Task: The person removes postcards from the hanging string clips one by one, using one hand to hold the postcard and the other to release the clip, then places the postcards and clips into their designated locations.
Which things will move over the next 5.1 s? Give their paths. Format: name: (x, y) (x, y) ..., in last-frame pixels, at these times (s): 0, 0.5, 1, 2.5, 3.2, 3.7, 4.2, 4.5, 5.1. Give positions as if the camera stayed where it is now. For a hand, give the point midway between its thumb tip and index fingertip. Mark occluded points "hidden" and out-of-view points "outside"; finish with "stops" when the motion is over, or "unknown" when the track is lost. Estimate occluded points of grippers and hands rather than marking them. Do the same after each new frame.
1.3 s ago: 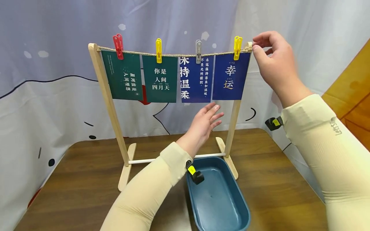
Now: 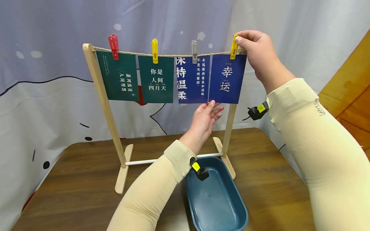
blue postcard with two large characters (幸运): (227, 79) (228, 88) (225, 99) (152, 188) (154, 197) (156, 195) (154, 198) stops
yellow clothespin: (234, 47) (236, 44) (248, 36) (206, 173) (201, 174) stops
left hand: (213, 101) (212, 106) (208, 116) (144, 206) (141, 209) (158, 205) (155, 208) (154, 208) unknown
right hand: (231, 40) (237, 36) (251, 30) (201, 175) (199, 175) (200, 173) stops

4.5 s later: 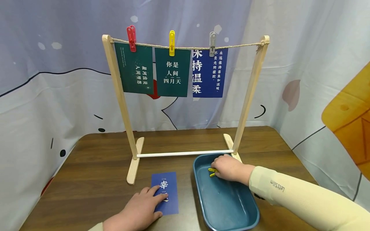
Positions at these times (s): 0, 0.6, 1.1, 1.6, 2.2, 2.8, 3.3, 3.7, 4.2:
right hand: (213, 171) (213, 170) (212, 161) (217, 136) (226, 81) (218, 34) (210, 32) (208, 33) (208, 36)

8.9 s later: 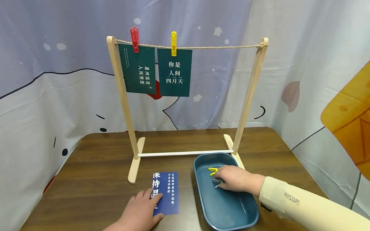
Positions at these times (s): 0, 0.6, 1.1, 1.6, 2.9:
left hand: (162, 203) (162, 203) (162, 203) (162, 192) (161, 104)
right hand: (215, 181) (214, 180) (213, 179) (212, 166) (179, 44)

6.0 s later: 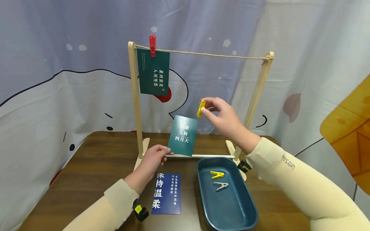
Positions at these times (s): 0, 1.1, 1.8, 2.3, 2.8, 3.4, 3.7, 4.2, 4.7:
green postcard with upright text (你是人间四月天): (183, 135) (164, 188) (173, 192) (173, 192) stops
yellow clothespin: (201, 108) (218, 183) (225, 194) (226, 196) stops
left hand: (168, 149) (149, 200) (151, 201) (166, 200) (167, 202) (162, 201) stops
right hand: (199, 107) (213, 182) (218, 194) (219, 196) stops

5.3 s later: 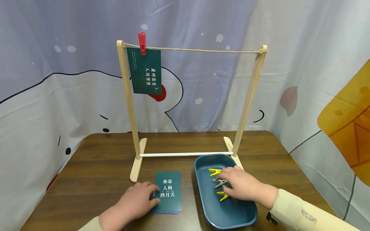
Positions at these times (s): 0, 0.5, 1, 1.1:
left hand: (158, 193) (156, 141) (150, 106) (149, 102)
right hand: (217, 181) (203, 141) (174, 88) (168, 77)

